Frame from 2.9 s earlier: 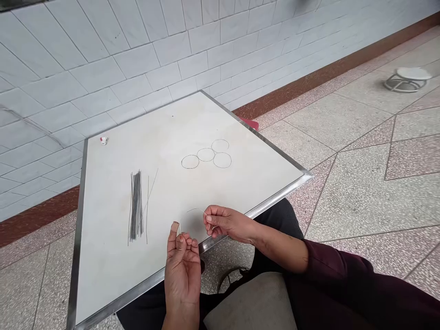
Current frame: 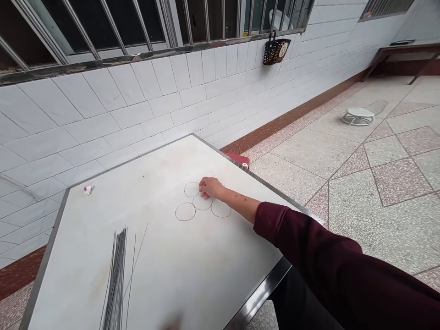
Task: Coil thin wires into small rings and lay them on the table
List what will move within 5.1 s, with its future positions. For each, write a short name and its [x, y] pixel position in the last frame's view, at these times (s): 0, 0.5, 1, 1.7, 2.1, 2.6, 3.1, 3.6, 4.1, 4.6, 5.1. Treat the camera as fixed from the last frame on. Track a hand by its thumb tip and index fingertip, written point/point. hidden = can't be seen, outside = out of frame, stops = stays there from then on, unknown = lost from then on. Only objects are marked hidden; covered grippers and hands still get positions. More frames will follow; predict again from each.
thin wire: [137, 256] [137, 256] [137, 256] [137, 256] [137, 256] [137, 256] [138, 265] [143, 266] [143, 282] [154, 299] outside
right hand: [197, 188]/[198, 187] [195, 239]/[191, 240] [205, 307]/[203, 308] [207, 315]/[202, 318] [207, 315]/[201, 321] [153, 266]/[147, 270] [140, 265]/[140, 270] [142, 267]/[140, 267] [142, 278]/[151, 274] [161, 293]/[156, 297] outside

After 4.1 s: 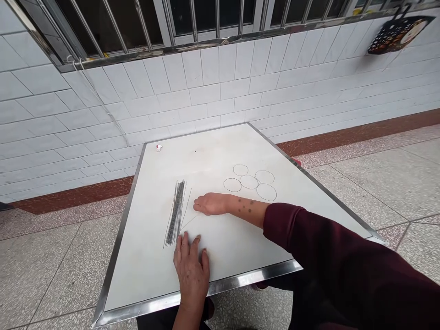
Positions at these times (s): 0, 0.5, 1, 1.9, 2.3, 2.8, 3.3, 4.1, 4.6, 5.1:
thin wire: [196, 214] [214, 221] [233, 254] [225, 272] [228, 271] [227, 271] [232, 284] outside outside outside
left hand: [202, 251]/[200, 238] [196, 253]/[199, 243] [228, 265]/[223, 249] [223, 266]/[221, 252] [223, 266]/[222, 253] [214, 265]/[214, 250] [212, 272]/[209, 252] [225, 301]/[252, 322] [247, 324]/[261, 309] [256, 319]/outside
right hand: [196, 212]/[202, 213] [220, 219]/[215, 220] [248, 255]/[244, 254] [252, 263]/[246, 263] [265, 257]/[249, 242] [263, 250]/[245, 235] [268, 262]/[244, 238] [279, 284]/[246, 265] [281, 311]/[252, 294] [277, 316]/[254, 306]

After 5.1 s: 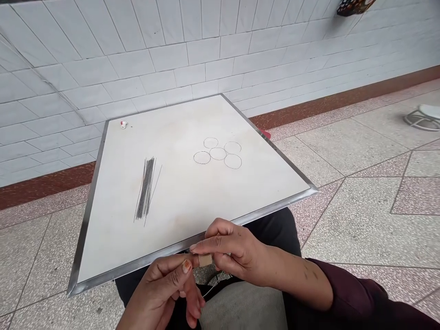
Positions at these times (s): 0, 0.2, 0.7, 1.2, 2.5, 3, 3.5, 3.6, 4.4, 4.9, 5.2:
thin wire: [210, 286] [209, 285] [211, 284] [213, 284] [221, 279] [226, 283] [227, 279] [228, 276] [223, 273] [221, 266] [220, 262]
left hand: [194, 260]/[202, 288] [197, 262]/[209, 274] [198, 265]/[209, 284] [207, 272]/[216, 289] [212, 261]/[223, 275] [219, 272]/[224, 279] [218, 269]/[223, 277] [215, 265]/[219, 269] [207, 274]/[209, 283] [205, 267]/[208, 276] [205, 264]/[206, 273]
right hand: [214, 254]/[192, 251] [215, 256]/[193, 253] [212, 261]/[194, 261] [215, 264]/[196, 267] [213, 266]/[205, 269] [221, 271]/[214, 279] [214, 269]/[212, 263] [213, 265]/[211, 254] [216, 253]/[206, 258] [212, 248]/[206, 247] [211, 240]/[208, 242]

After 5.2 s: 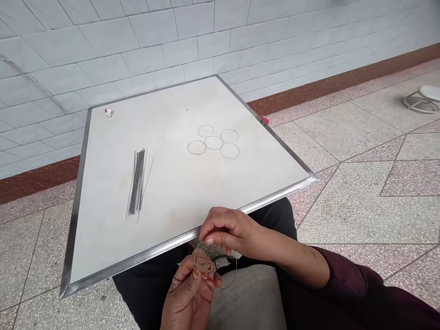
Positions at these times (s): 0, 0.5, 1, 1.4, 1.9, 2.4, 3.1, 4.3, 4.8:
thin wire: [216, 265] [214, 258] [187, 234] [187, 231] [186, 230] [185, 230] [184, 228] [194, 227] [208, 251]
left hand: [200, 268]/[202, 277] [198, 266]/[199, 276] [178, 248]/[181, 249] [181, 250]/[183, 253] [179, 251]/[181, 252] [179, 247]/[181, 250] [177, 246]/[177, 245] [180, 248]/[178, 247] [192, 255]/[191, 258]
right hand: [205, 242]/[203, 243] [207, 230]/[204, 238] [205, 260]/[198, 247] [203, 245]/[204, 247] [203, 241]/[205, 244] [201, 239]/[205, 242] [201, 244]/[199, 243] [213, 219]/[211, 224] [208, 229]/[202, 219]

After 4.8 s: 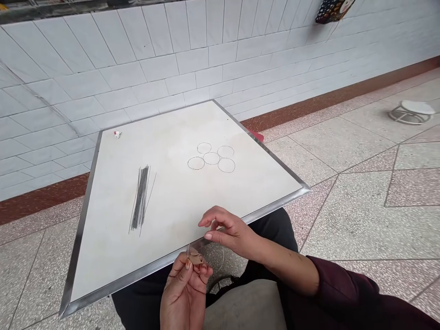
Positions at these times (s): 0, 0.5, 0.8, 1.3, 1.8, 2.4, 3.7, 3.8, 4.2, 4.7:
thin wire: [206, 257] [215, 258] [216, 267] [219, 268] [196, 245] [192, 241] stops
left hand: [192, 261]/[191, 264] [203, 265]/[204, 269] [205, 265]/[208, 266] [209, 271]/[214, 272] [188, 256]/[191, 254] [185, 256]/[188, 249] stops
right hand: [206, 236]/[201, 228] [208, 237]/[200, 241] [208, 253]/[199, 256] [210, 257]/[203, 264] [199, 275]/[202, 255] [193, 261]/[191, 259] [200, 254]/[199, 263] [197, 254]/[197, 260] [197, 256]/[196, 259] [195, 258]/[195, 258]

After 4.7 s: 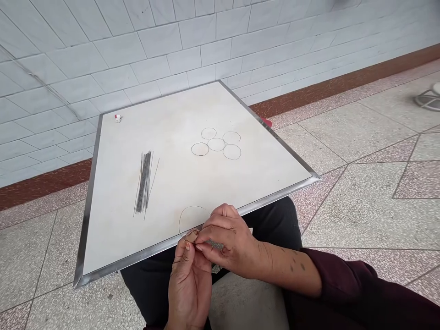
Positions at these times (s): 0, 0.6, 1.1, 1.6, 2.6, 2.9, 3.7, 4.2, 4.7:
thin wire: [196, 225] [197, 223] [187, 224] [191, 228] [197, 233] [198, 237] [220, 254] [223, 254] [220, 246]
left hand: [191, 240]/[190, 236] [193, 238]/[196, 236] [181, 242]/[182, 238] [183, 243]/[183, 246] [184, 251]/[183, 251] [187, 252]/[185, 254] [207, 254]/[210, 253] [197, 251]/[209, 246] [206, 252]/[206, 239]
right hand: [199, 243]/[199, 243] [201, 235]/[202, 240] [202, 247]/[203, 238] [207, 243]/[209, 240] [216, 225]/[217, 232] [217, 224]/[217, 232] [209, 234]/[213, 238] [210, 231]/[214, 234] [211, 224]/[215, 228]

